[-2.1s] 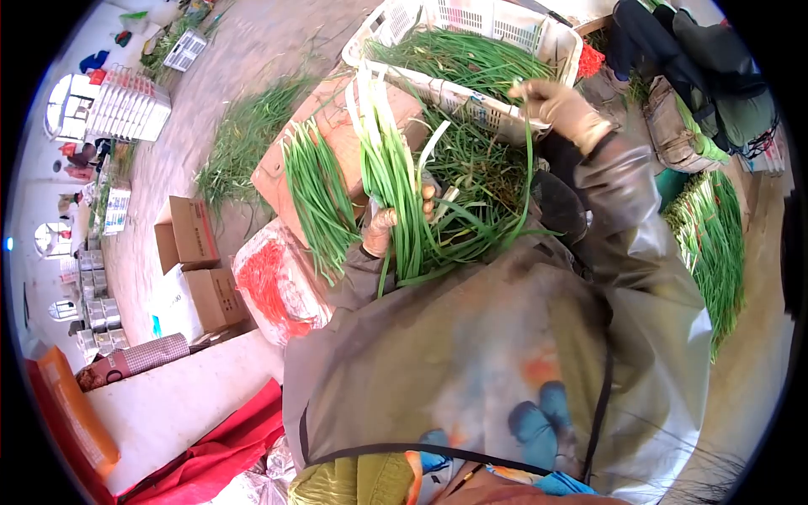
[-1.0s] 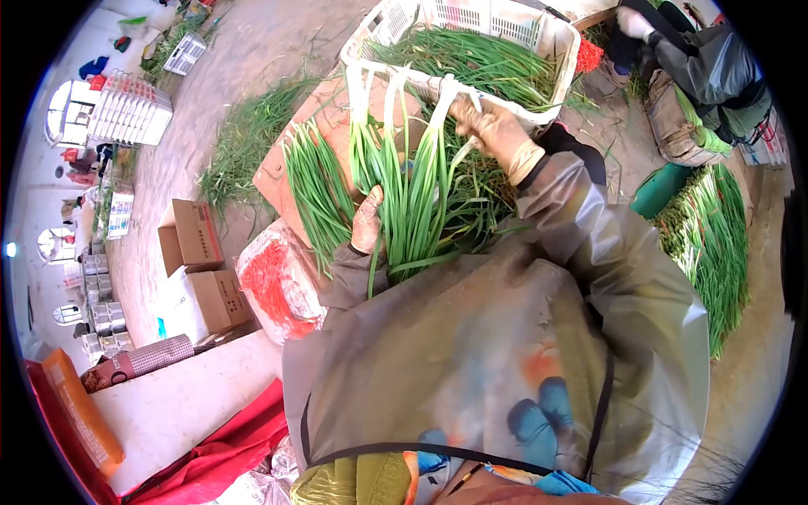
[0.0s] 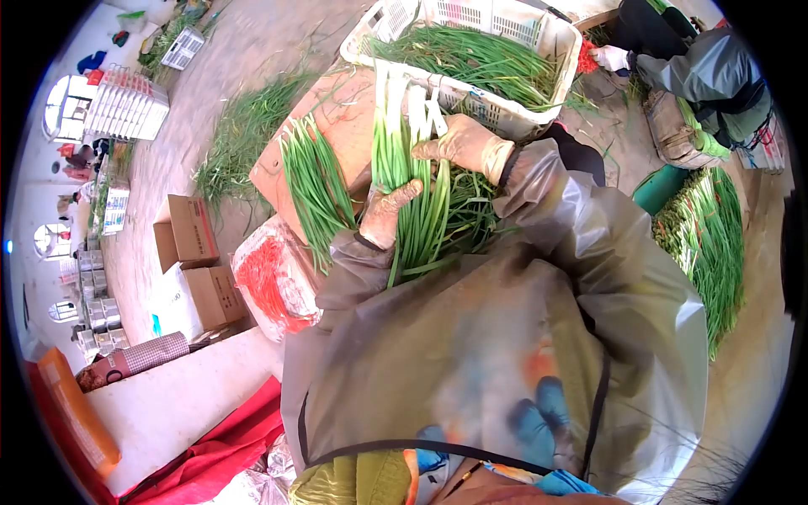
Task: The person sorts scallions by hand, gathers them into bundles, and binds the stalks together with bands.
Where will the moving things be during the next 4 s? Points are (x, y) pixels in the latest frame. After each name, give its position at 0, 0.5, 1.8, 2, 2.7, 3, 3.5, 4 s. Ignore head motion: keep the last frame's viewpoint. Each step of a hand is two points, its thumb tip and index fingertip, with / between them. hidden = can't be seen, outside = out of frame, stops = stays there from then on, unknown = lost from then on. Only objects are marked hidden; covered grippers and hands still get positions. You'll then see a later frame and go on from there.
bunch of peeled scallions: (409, 170) (411, 172) (400, 179) (407, 172) (418, 171) (420, 169) (438, 191) (460, 175)
left hand: (419, 182)/(422, 166) (414, 178)/(419, 164) (407, 174)/(404, 163) (402, 164)/(420, 161) (421, 179)/(414, 166) (428, 181)/(423, 163) (397, 170)/(405, 171) (419, 174)/(414, 161)
right hand: (417, 153)/(417, 144) (432, 144)/(428, 146) (501, 76)/(494, 89) (490, 71)/(481, 79) (431, 145)/(438, 139) (432, 146)/(437, 146) (495, 87)/(495, 85) (444, 101)/(443, 93)

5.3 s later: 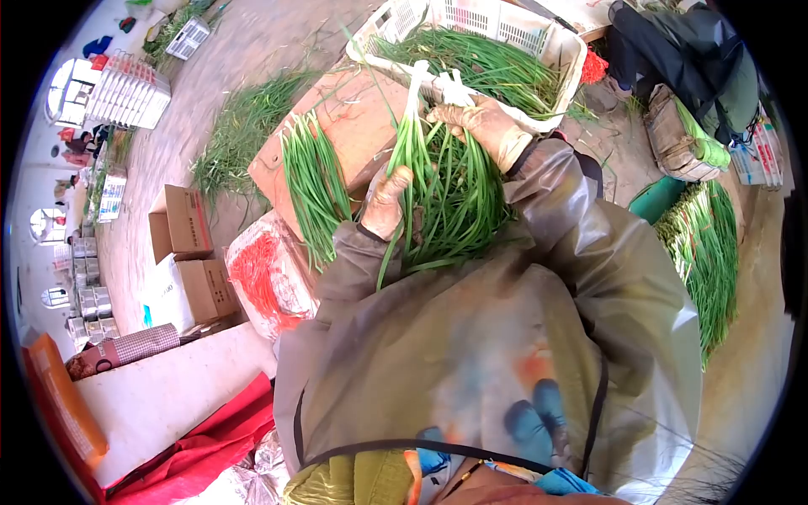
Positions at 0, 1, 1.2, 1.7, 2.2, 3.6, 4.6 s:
bunch of peeled scallions: (452, 177) (462, 173) (458, 176) (466, 178) (487, 190) (483, 188) (490, 198)
left hand: (402, 168)/(426, 158) (451, 169)/(446, 142) (430, 159)/(435, 144) (437, 148)/(443, 142) (423, 154)/(430, 150) (406, 151)/(403, 140) (430, 139)/(428, 136)
right hand: (434, 113)/(433, 111) (444, 121)/(454, 101) (442, 126)/(448, 109) (461, 132)/(466, 104) (493, 114)/(504, 107) (491, 137)/(476, 129) (481, 158)/(482, 150)

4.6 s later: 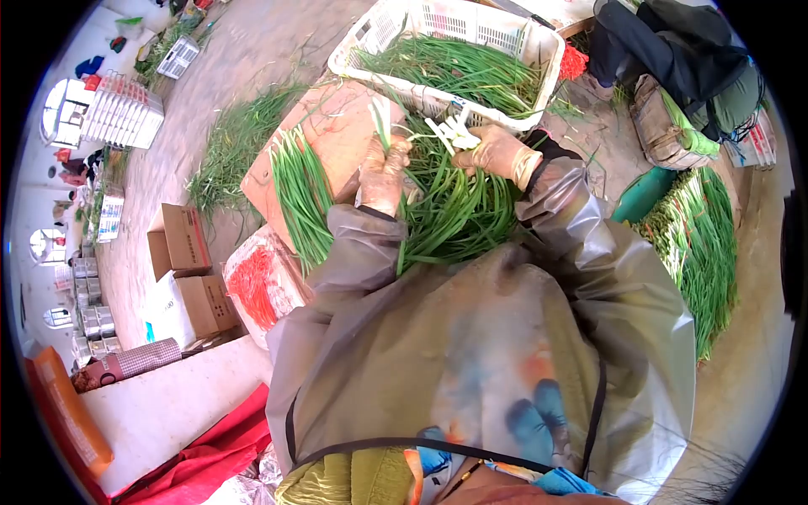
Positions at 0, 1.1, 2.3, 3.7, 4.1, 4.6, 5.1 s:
bunch of peeled scallions: (467, 199) (587, 85) (392, 209) (276, 139) (247, 176) (242, 185) (279, 195)
left hand: (404, 146)/(402, 143) (416, 159)/(404, 137) (383, 186)/(411, 152) (180, 121)/(185, 125) (147, 151)/(155, 158) (267, 168)/(235, 160) (272, 167)/(272, 162)
right hand: (454, 161)/(456, 153) outside (690, 62)/(685, 66) (459, 39)/(458, 37) (418, 32)/(410, 19) (277, 203)/(273, 179) (366, 217)/(356, 210)

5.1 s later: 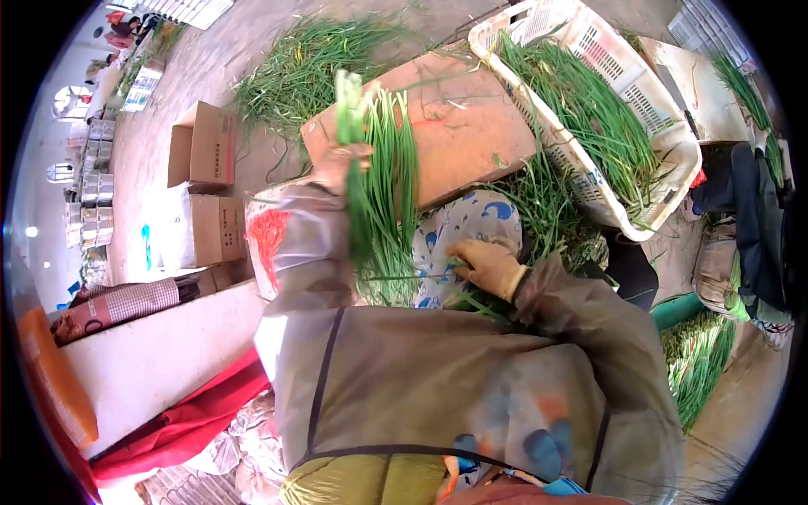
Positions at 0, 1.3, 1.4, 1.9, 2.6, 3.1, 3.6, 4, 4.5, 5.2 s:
bunch of peeled scallions: (360, 183) (383, 139) (381, 141) (378, 143) (437, 180) hidden hidden hidden hidden hidden
bunch of untrimmed scallions: hidden (605, 153) (602, 150) (600, 133) (704, 126) (629, 308) (584, 233) (579, 132) (515, 101) (648, 224)
left hand: (365, 146)/(365, 137) (402, 141)/(389, 112) (401, 142)/(389, 112) (402, 141)/(389, 112) (453, 132)/(433, 89) (640, 294)/(683, 217) (570, 270)/(578, 248) (617, 187)/(632, 165) (505, 100)/(541, 76) (603, 306)/(625, 266)
right hand: (461, 270)/(452, 254) (614, 192)/(618, 189) (612, 194)/(615, 191) (619, 182)/(621, 179) (719, 229)/(721, 191) (681, 352)/(667, 298) (596, 316)/(607, 277) (630, 222)/(638, 163) (571, 76)/(571, 65) (671, 302)/(644, 255)

